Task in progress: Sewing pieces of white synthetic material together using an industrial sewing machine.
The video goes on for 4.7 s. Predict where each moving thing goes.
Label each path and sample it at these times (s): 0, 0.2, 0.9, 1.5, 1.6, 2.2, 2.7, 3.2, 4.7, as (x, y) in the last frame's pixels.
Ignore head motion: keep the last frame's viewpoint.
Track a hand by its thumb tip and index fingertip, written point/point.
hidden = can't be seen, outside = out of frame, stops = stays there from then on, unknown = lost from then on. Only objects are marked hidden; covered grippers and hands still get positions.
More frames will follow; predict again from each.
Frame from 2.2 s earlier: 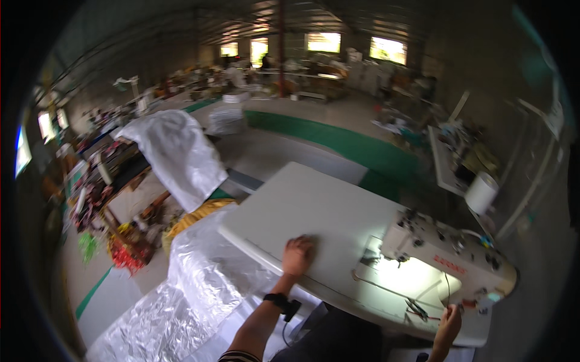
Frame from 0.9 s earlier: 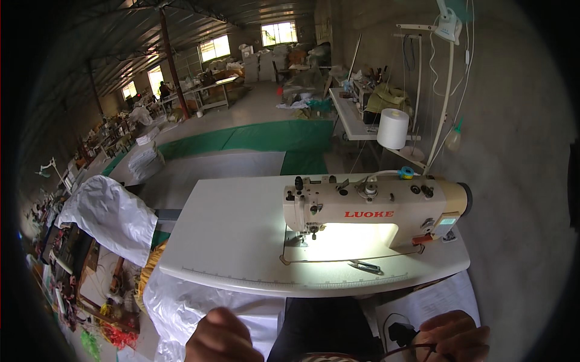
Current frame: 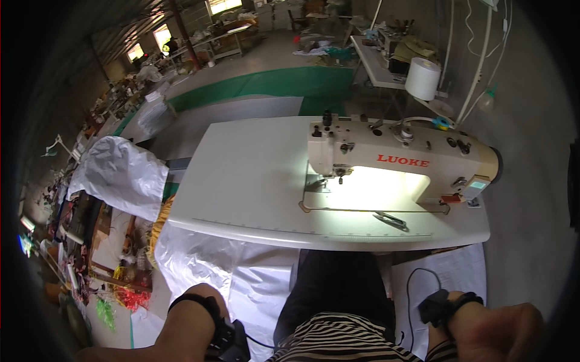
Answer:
white synthetic fabric sheet: (263, 294) (263, 294) (263, 294) (198, 285) (191, 294) (199, 293) (204, 290) (157, 295) (176, 233)
metal thread snips: (391, 220) (391, 220) (403, 213) (399, 209) stops

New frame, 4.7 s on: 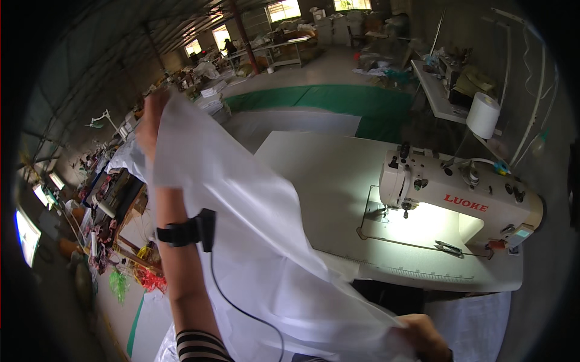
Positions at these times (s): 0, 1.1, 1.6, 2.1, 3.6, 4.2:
white synthetic fabric sheet: (267, 262) (323, 253) (323, 259) (309, 268) (288, 258) (294, 258)
left hand: (172, 104)/(167, 93) (305, 201)/(297, 182) (311, 223)/(312, 201) (286, 239)/(284, 217) (277, 265)/(278, 263) (266, 280)/(260, 277)
right hand: (396, 326)/(390, 332) (407, 320)/(403, 323) (360, 271)/(362, 245) (343, 223)/(349, 206) (348, 186)/(348, 175) (349, 186)/(349, 174)

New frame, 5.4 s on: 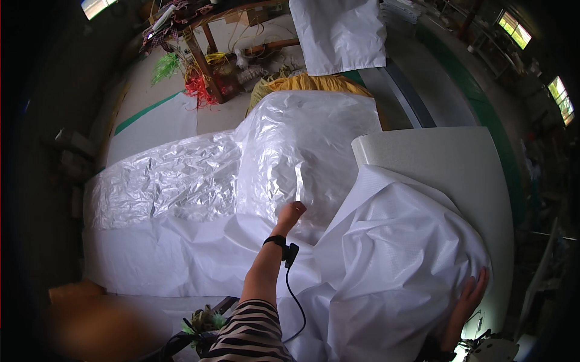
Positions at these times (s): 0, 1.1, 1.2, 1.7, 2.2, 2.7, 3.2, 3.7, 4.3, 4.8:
clear plastic film sheet: (240, 172) (240, 172) (244, 175) (244, 173) (244, 176) (205, 183) (132, 270) hidden (165, 285) hidden
left hand: (304, 209)/(303, 210) (304, 217)/(302, 216) (299, 209)/(298, 209) (292, 205)/(291, 207) (264, 175)/(264, 175) (229, 135)/(230, 135) (217, 189)/(218, 183) unknown

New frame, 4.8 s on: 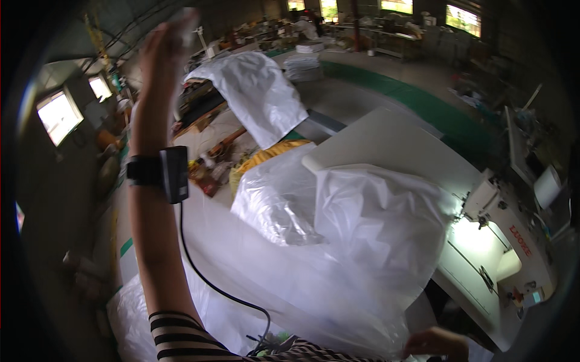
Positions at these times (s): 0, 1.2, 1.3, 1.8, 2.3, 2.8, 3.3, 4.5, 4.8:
white synthetic fabric sheet: (372, 240) (372, 240) (372, 240) (372, 240) (372, 240) (372, 240) (375, 245) (379, 263) (393, 267)
clear plastic film sheet: (272, 281) (378, 248) (370, 249) (419, 228) (467, 223) (387, 230) (386, 242) (392, 261) (402, 263)
left hand: (188, 26)/(193, 10) (382, 135)/(380, 132) (389, 142)/(389, 137) (493, 97)/(489, 104) (417, 45)/(418, 45) (375, 121)/(375, 115) (423, 214)/(431, 199) (431, 218)/(437, 207) (443, 223)/(449, 218)
right hand: (409, 349)/(408, 349) (389, 325)/(395, 325) (408, 317)/(417, 312) (429, 283)/(438, 268) (515, 301)/(519, 285) (427, 269)/(435, 250) (391, 283)/(397, 262) (411, 305)/(411, 305) (417, 295)/(413, 296)

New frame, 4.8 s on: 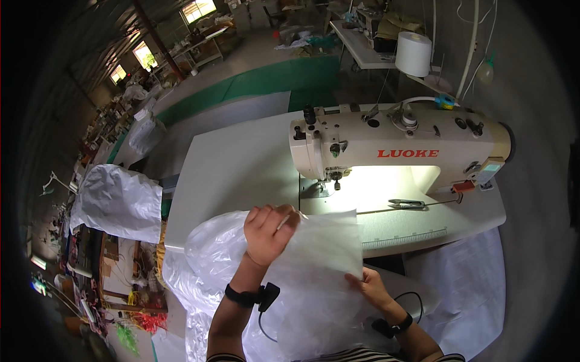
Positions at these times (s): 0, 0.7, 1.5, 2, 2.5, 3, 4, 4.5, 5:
white synthetic fabric sheet: (295, 281) (281, 277) (279, 279) (281, 279) (276, 273) (268, 272) (268, 268) (267, 263) (264, 271)
clear plastic film sheet: (295, 276) (289, 271) (283, 274) (285, 278) (278, 269) (271, 270) (276, 260) (278, 253) (277, 259)
left hand: (295, 216)/(294, 209) (298, 206)/(304, 204) (317, 230)/(321, 220) (340, 218)/(348, 216) (335, 233)/(335, 216) (328, 225)/(324, 200) (277, 225)/(271, 202) (277, 213)/(271, 189) (234, 268)/(225, 247)
right hand: (346, 278)/(346, 277) (340, 288)/(340, 286) (341, 284)/(346, 284) (346, 283)/(352, 264) (342, 289)/(345, 262) (333, 271)/(333, 245) (333, 251)/(328, 229) (333, 242)/(331, 219) (342, 305)/(345, 292)

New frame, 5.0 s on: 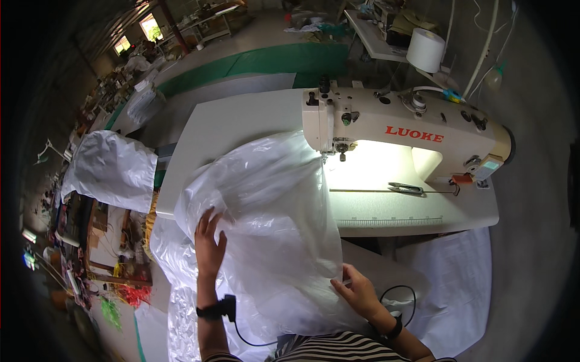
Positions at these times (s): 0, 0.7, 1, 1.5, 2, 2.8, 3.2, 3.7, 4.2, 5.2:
white synthetic fabric sheet: (263, 235) (258, 235) (263, 236) (262, 228) (250, 227) (244, 237) (260, 234) (246, 230) (250, 224) (250, 229)
clear plastic film sheet: (272, 231) (268, 230) (272, 236) (271, 228) (259, 227) (261, 215) (275, 225) (259, 224) (261, 219) (259, 225)
left hand: (226, 237)/(219, 214) (321, 323)/(327, 318) (253, 289)/(255, 285) (264, 274)/(271, 272) (211, 261)/(206, 256) (249, 200)/(235, 188) (233, 194)/(227, 183) (197, 227)/(193, 215) (215, 209)/(202, 195) (255, 269)/(254, 250)
right hand: (333, 284)/(337, 271) (331, 272)/(337, 250) (337, 288)/(342, 267) (338, 277)/(342, 256) (327, 258)/(327, 236) (318, 272)/(315, 253) (373, 313)/(372, 299) (314, 321)/(306, 317) (307, 291)/(301, 284) (335, 283)/(333, 284)

